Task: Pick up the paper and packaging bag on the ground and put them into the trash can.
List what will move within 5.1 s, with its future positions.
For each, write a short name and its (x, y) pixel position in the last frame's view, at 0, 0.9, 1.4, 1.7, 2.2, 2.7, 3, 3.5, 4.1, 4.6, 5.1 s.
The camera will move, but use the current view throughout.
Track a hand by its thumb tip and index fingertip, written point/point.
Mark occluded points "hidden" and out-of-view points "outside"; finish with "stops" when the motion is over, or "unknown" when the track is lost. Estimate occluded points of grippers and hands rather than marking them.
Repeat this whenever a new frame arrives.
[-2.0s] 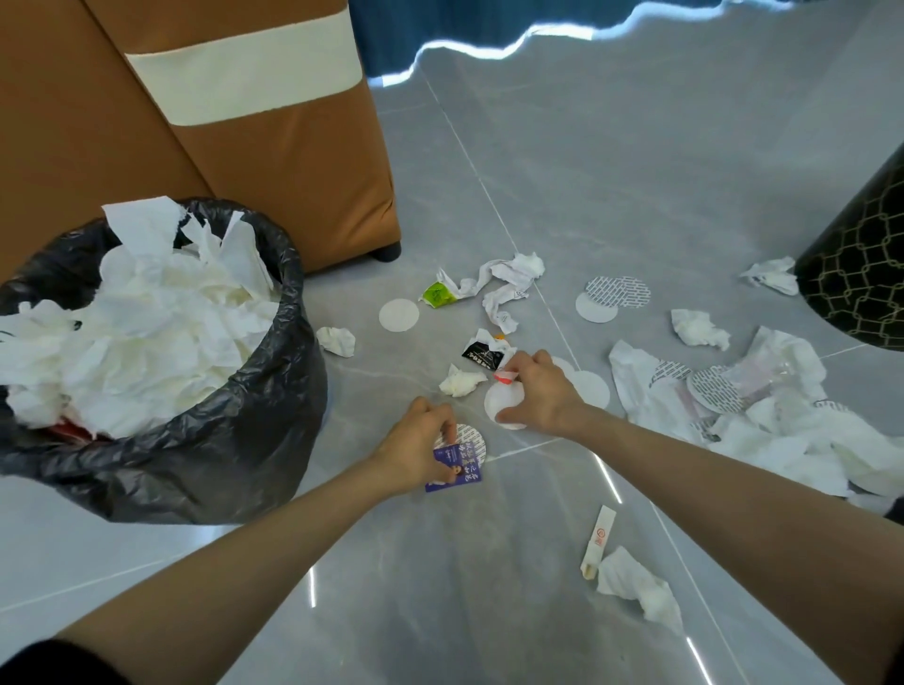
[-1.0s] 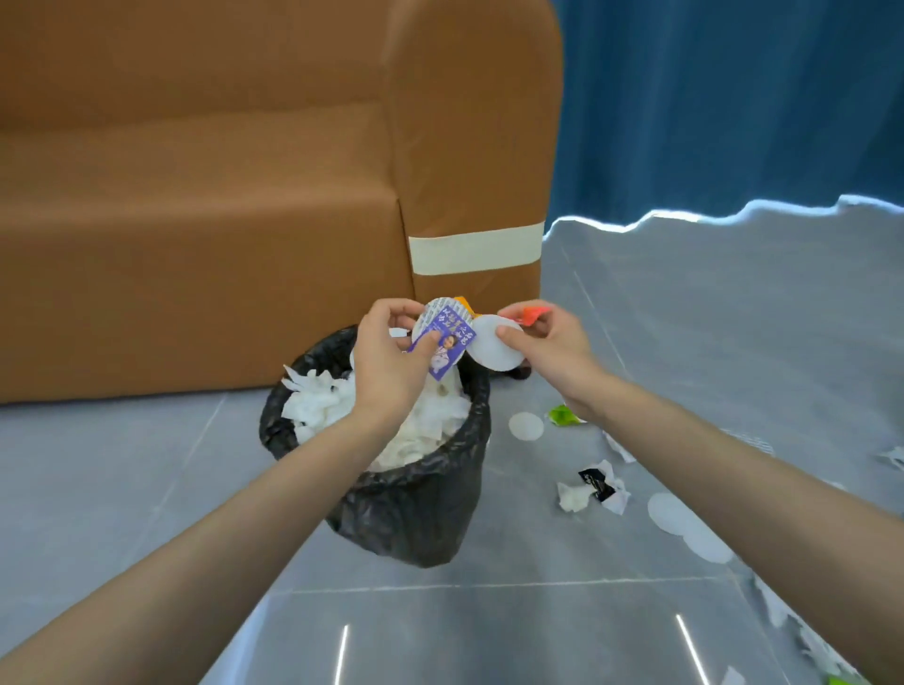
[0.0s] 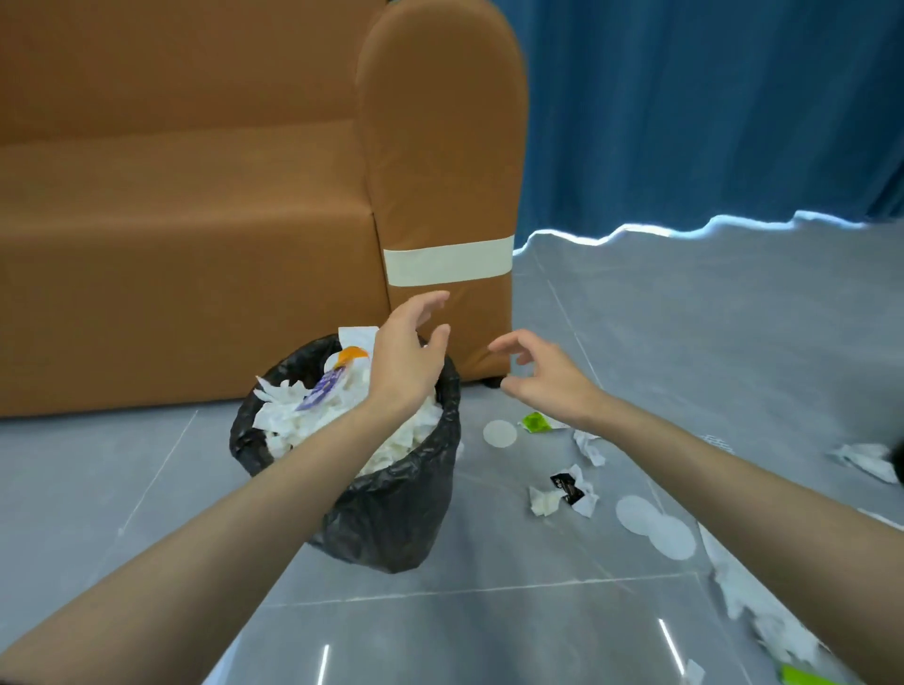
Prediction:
small crumpled white tissue: (457, 443) (457, 443) (457, 443) (464, 454) (459, 451) (461, 460) (455, 457) (277, 345) hidden hidden hidden
white paper disc: (500, 434) (500, 434) (500, 434) (497, 430) (516, 465) (537, 503) (535, 495) (385, 366) (297, 443) stops
left hand: (443, 323)/(448, 290) (495, 471)/(497, 428) (452, 455)/(451, 417) (462, 459)/(469, 445) (458, 456)/(465, 449) (462, 464)/(467, 452) (461, 461)/(464, 447) (304, 336)/(301, 323) (222, 399)/(215, 370) (425, 360)/(430, 331) (536, 421)/(536, 390)
right hand: (501, 380)/(487, 347) (566, 456)/(549, 438) (519, 444)/(509, 420) (505, 456)/(490, 426) (520, 480)/(511, 469) (533, 517)/(540, 478) (534, 484)/(534, 469) (383, 349)/(378, 345) (293, 392)/(286, 386) (498, 396)/(486, 394) (604, 436)/(605, 408)

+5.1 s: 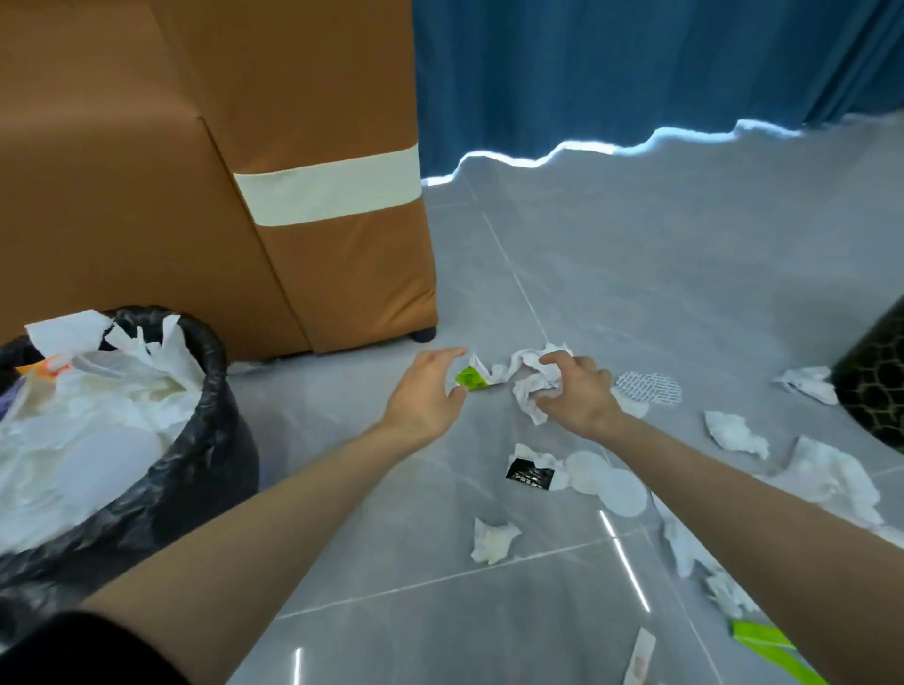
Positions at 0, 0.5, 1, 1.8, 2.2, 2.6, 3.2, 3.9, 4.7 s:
small green and white wrapper: (473, 376) (470, 398) (466, 424) outside outside outside hidden hidden hidden
long twisted white paper: (537, 376) (526, 383) (500, 424) (31, 300) outside (22, 491) outside outside outside
left hand: (461, 384)/(460, 346) (514, 405)/(514, 379) (465, 433)/(479, 421) (26, 286)/(44, 252) outside outside/(1, 348) (38, 454)/(77, 396) (159, 467)/(138, 369) (155, 419)/(135, 348)
right hand: (541, 392)/(541, 357) (512, 411)/(521, 358) (504, 428)/(503, 413) (94, 308)/(113, 290) (52, 397)/(23, 364) (111, 430)/(87, 422) (134, 431)/(116, 440) (181, 383)/(181, 399) (253, 353)/(227, 353)

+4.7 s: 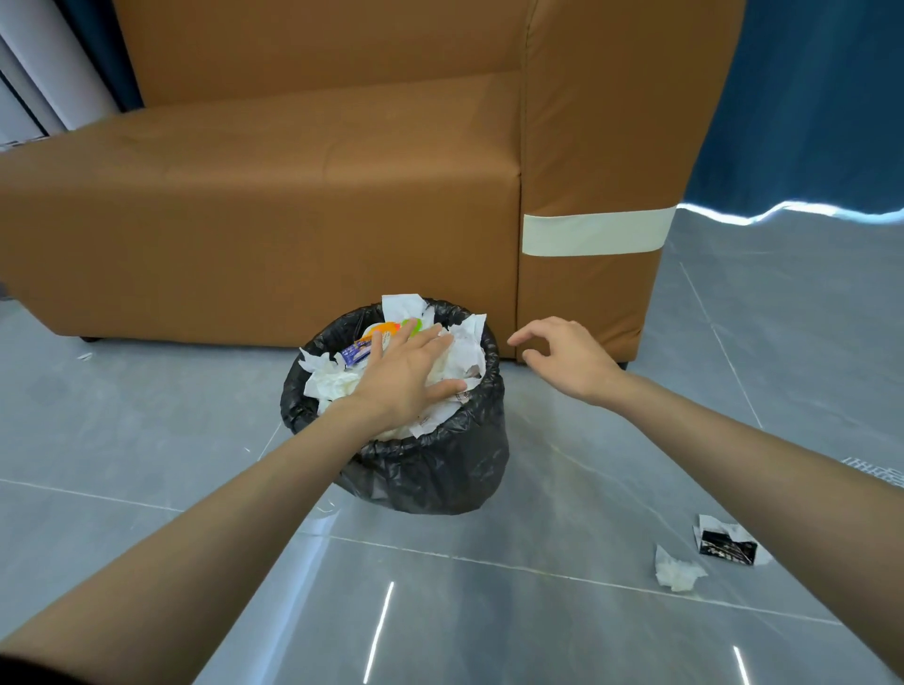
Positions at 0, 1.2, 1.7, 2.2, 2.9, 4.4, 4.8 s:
black and white wrapper: (727, 544) (727, 544) hidden hidden (723, 561) (355, 367) (387, 385)
overlapping white paper discs: hidden (835, 562) (825, 560) (815, 578) (821, 575) (415, 361) (415, 361)
left hand: (464, 378)/(452, 328) (786, 552)/(790, 510) (795, 569)/(805, 517) (799, 597)/(801, 540) (737, 573)/(737, 540) (373, 375)/(348, 337) (527, 339)/(528, 302)
right hand: (526, 348)/(504, 345) outside (830, 584)/(839, 541) (834, 583)/(803, 556) (842, 571)/(826, 550) (441, 338)/(438, 322) (594, 387)/(584, 375)

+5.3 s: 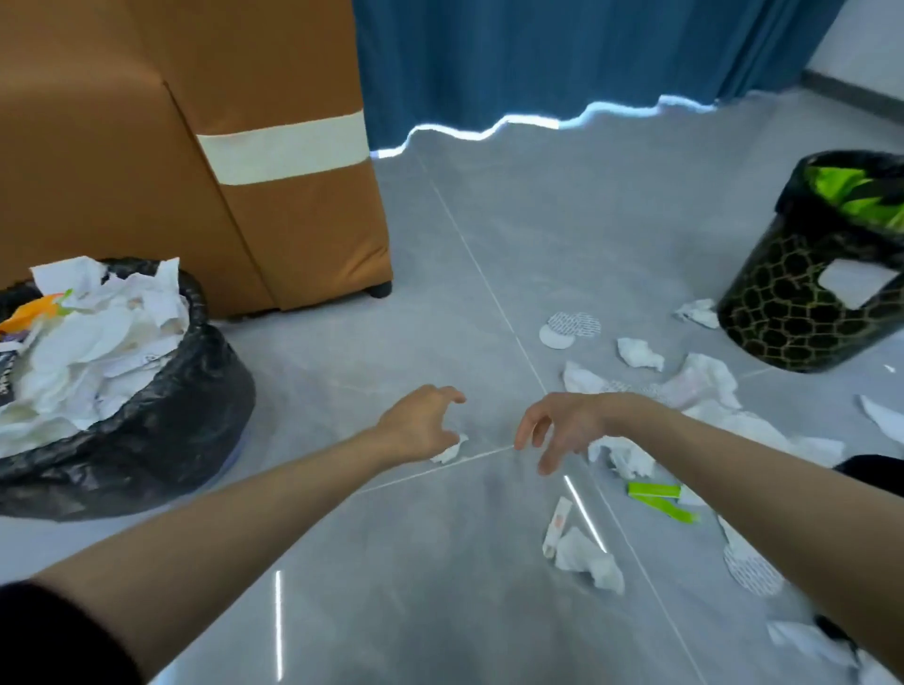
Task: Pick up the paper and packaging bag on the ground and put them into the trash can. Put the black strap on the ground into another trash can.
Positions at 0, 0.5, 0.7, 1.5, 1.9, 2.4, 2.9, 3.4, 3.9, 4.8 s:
small crumpled white tissue: (449, 451) (461, 454) (453, 466) (359, 322) (113, 291) hidden hidden hidden hidden hidden
white tissue with narrow paper sleeve: (582, 552) (582, 552) (570, 552) (452, 376) (211, 294) (547, 222) stops
blue trash can with black liner: (110, 388) (110, 388) (110, 388) (110, 388) (110, 388) (110, 388) (196, 371) (389, 307) (482, 287) (465, 281)
black strap: (873, 475) (873, 475) (873, 475) (873, 475) (873, 475) (873, 475) (873, 475) (873, 475) (873, 475) outside
left hand: (460, 432)/(462, 393) (457, 486)/(473, 436) (451, 473)/(468, 450) (371, 336)/(371, 296) (141, 293)/(105, 243) (6, 357)/outside (106, 361)/(41, 327) (355, 293)/(320, 248) (513, 274)/(484, 217) (725, 430)/(759, 398)
right hand: (540, 471)/(517, 449) (612, 589)/(550, 522) (599, 574)/(558, 538) (449, 377)/(453, 371) (188, 286)/(193, 281) (157, 294)/(129, 278) (187, 336)/(182, 319) (420, 287)/(416, 259) (576, 272)/(579, 232) (819, 559)/(846, 551)

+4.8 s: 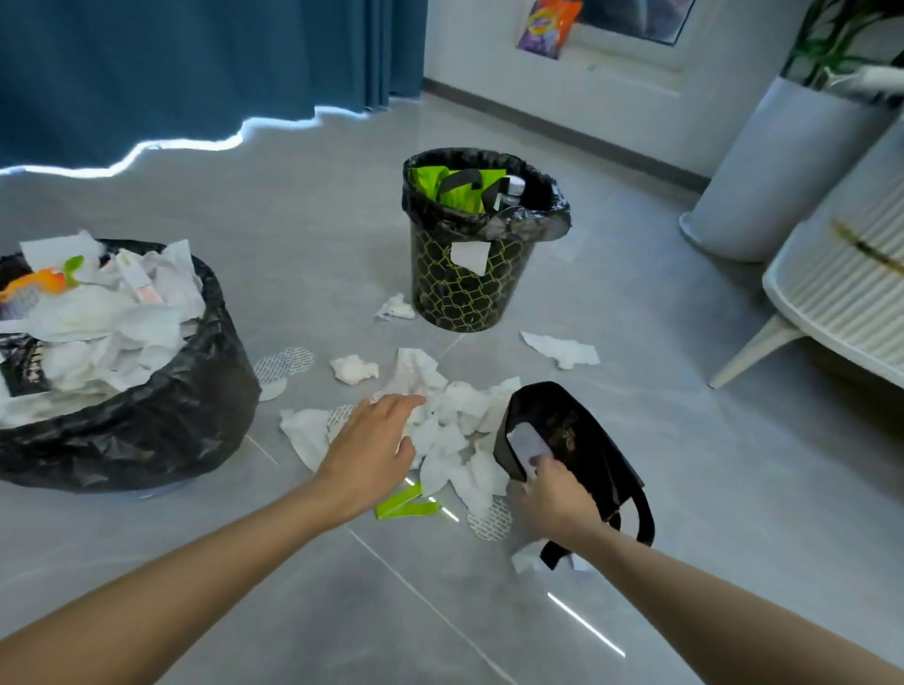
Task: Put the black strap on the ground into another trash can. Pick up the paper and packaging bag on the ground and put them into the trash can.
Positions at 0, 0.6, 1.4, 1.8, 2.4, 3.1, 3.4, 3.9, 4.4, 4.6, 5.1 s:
black strap: (572, 445) (563, 451) (465, 313) (455, 227) (496, 83) (461, 192) (460, 211) (466, 198) (503, 191) stops
large bunch of white tissues: (445, 445) (445, 445) (445, 445) (445, 445) (445, 445) (445, 445) (445, 445) (445, 445) (445, 445) (445, 445) (410, 463)
left hand: (406, 428)/(423, 386) (472, 419)/(477, 380) (430, 315)/(439, 284) (417, 200)/(421, 178) (439, 34)/(426, 26) (398, 114)/(394, 109) (387, 142)/(388, 136) (403, 171)/(403, 166) (410, 302)/(416, 291) (403, 365)/(403, 346) (368, 453)/(371, 411)
right hand: (514, 487)/(531, 466) (594, 465)/(612, 424) (486, 325)/(489, 281) (487, 277)/(482, 207) (527, 68)/(525, 58) (499, 169)/(491, 171) (495, 218)/(481, 224) (491, 175)/(480, 170) (476, 297)/(461, 292) (451, 383)/(448, 373) (411, 467)/(408, 461)

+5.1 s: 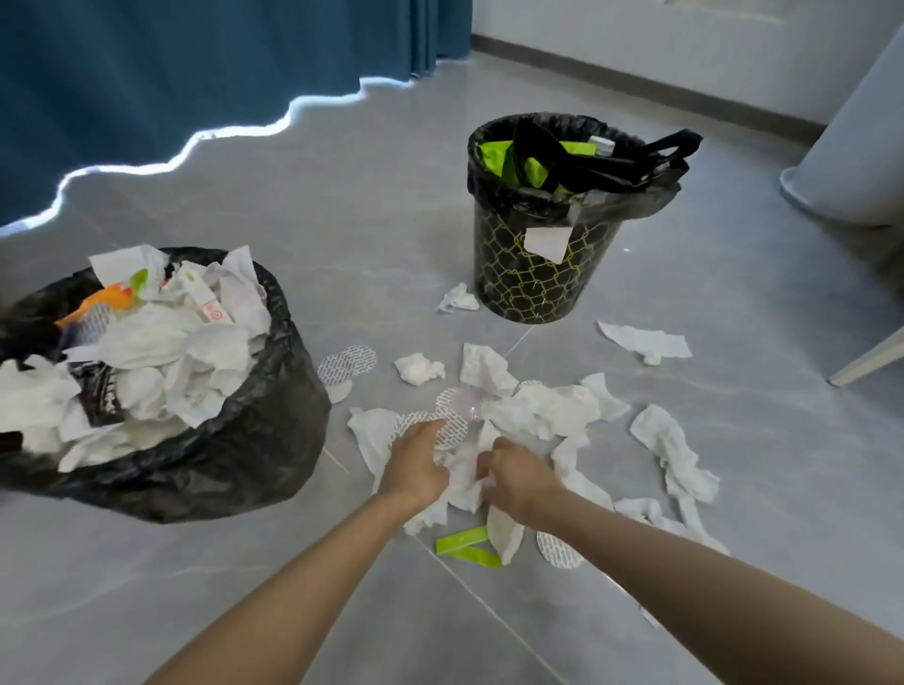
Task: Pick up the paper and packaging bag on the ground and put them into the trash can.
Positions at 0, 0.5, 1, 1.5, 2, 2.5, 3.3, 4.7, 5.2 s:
white tissue sheet: (376, 438) (374, 443) (397, 384) (68, 237) hidden hidden hidden hidden hidden
large bunch of white tissues: (483, 473) (498, 424) (452, 358) (178, 238) (141, 329) (177, 356) stops
small white tissue wad: (427, 516) (419, 487) (457, 538) (457, 538) (457, 538) (457, 538) (457, 538) (457, 538) (472, 570)
left hand: (440, 465)/(441, 417) (430, 503)/(406, 437) (385, 400)/(387, 395) (81, 271)/(91, 261) (2, 298)/outside (191, 358)/(197, 314) (189, 399)/(226, 348) (448, 518)/(447, 483) (510, 607)/(489, 509)
right hand: (487, 481)/(481, 472) (511, 428)/(517, 431) (474, 367)/(477, 373) (204, 251)/(212, 266) (164, 306)/(140, 259) (225, 337)/(209, 300) (236, 349)/(214, 312) (503, 538)/(490, 502) (541, 519)/(531, 498)

